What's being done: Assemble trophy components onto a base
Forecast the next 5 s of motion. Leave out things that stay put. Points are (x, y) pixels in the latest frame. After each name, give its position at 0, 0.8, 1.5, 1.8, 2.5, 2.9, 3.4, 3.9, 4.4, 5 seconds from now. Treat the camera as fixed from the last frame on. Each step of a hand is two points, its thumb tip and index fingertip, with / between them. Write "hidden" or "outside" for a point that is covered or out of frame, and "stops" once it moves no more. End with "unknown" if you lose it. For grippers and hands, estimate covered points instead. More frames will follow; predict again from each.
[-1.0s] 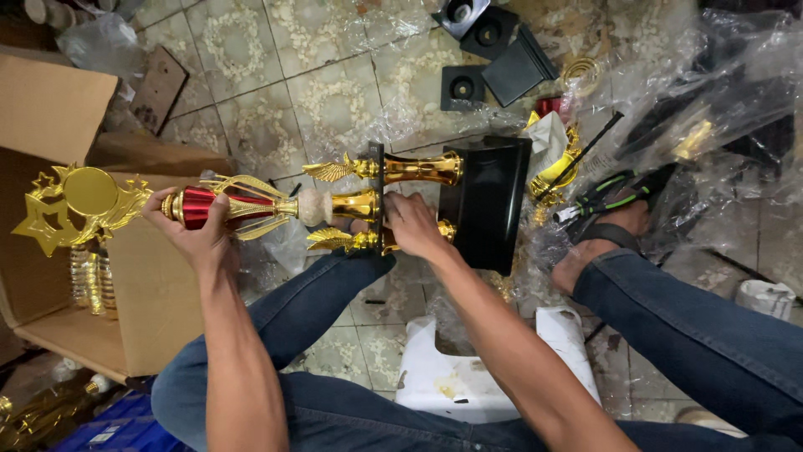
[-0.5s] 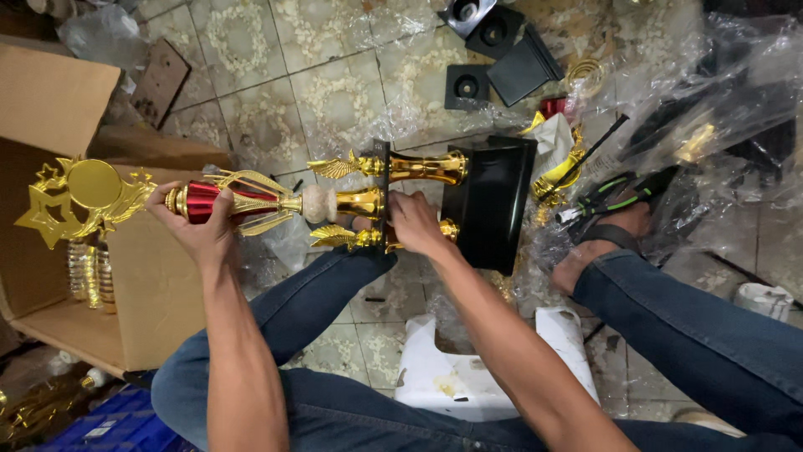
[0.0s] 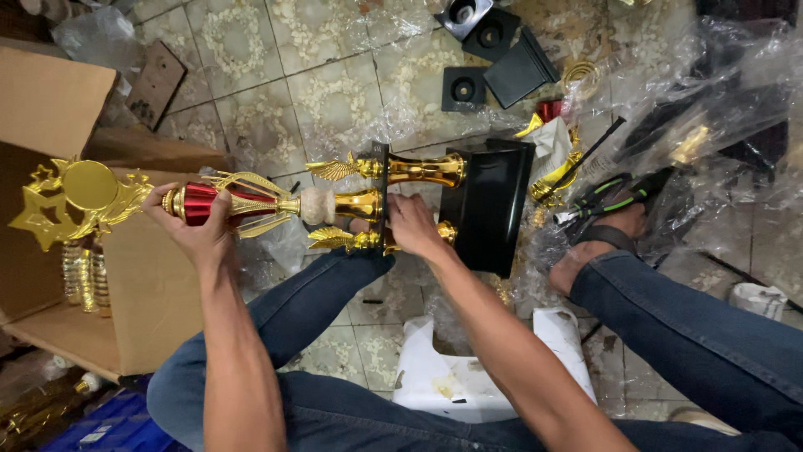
gold and red trophy with black base: (341, 206) (343, 204) (343, 204) (343, 205) (344, 208) (343, 206) (345, 204) (347, 207) (333, 231) (382, 245)
left hand: (227, 191)/(168, 189) (226, 193)/(175, 193) (228, 193)/(177, 193) (228, 197)/(180, 196) (228, 194)/(179, 192) (229, 193)/(179, 193) (179, 197)/(164, 223) (156, 216)/(174, 210) (121, 247)/(146, 259) (179, 233)/(212, 222)
right hand: (386, 204)/(383, 218) (395, 209)/(398, 198) (394, 213)/(391, 202) (395, 212)/(388, 212) (393, 208)/(384, 210) (391, 213)/(387, 211) (395, 207)/(386, 215) (397, 214)/(392, 208) (385, 231)/(384, 230) (441, 285)/(453, 285)

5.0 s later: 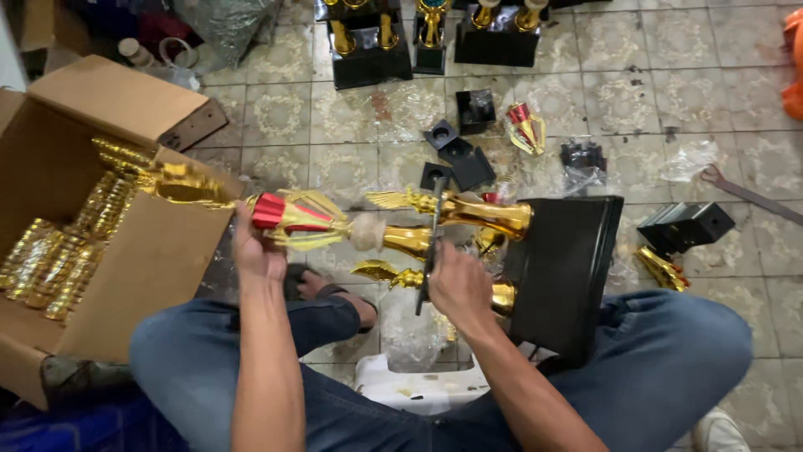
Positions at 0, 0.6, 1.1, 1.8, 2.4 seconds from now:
gold and red trophy with black base: (394, 236) (411, 239) stops
left hand: (241, 203)/(261, 207) (260, 198)/(275, 197) (264, 194)/(282, 201) (266, 192)/(283, 191) (269, 191)/(281, 198)
right hand: (436, 258)/(437, 271) (453, 260)/(451, 270) (461, 259)/(455, 268) (464, 260)/(459, 276) (464, 258)/(457, 278)

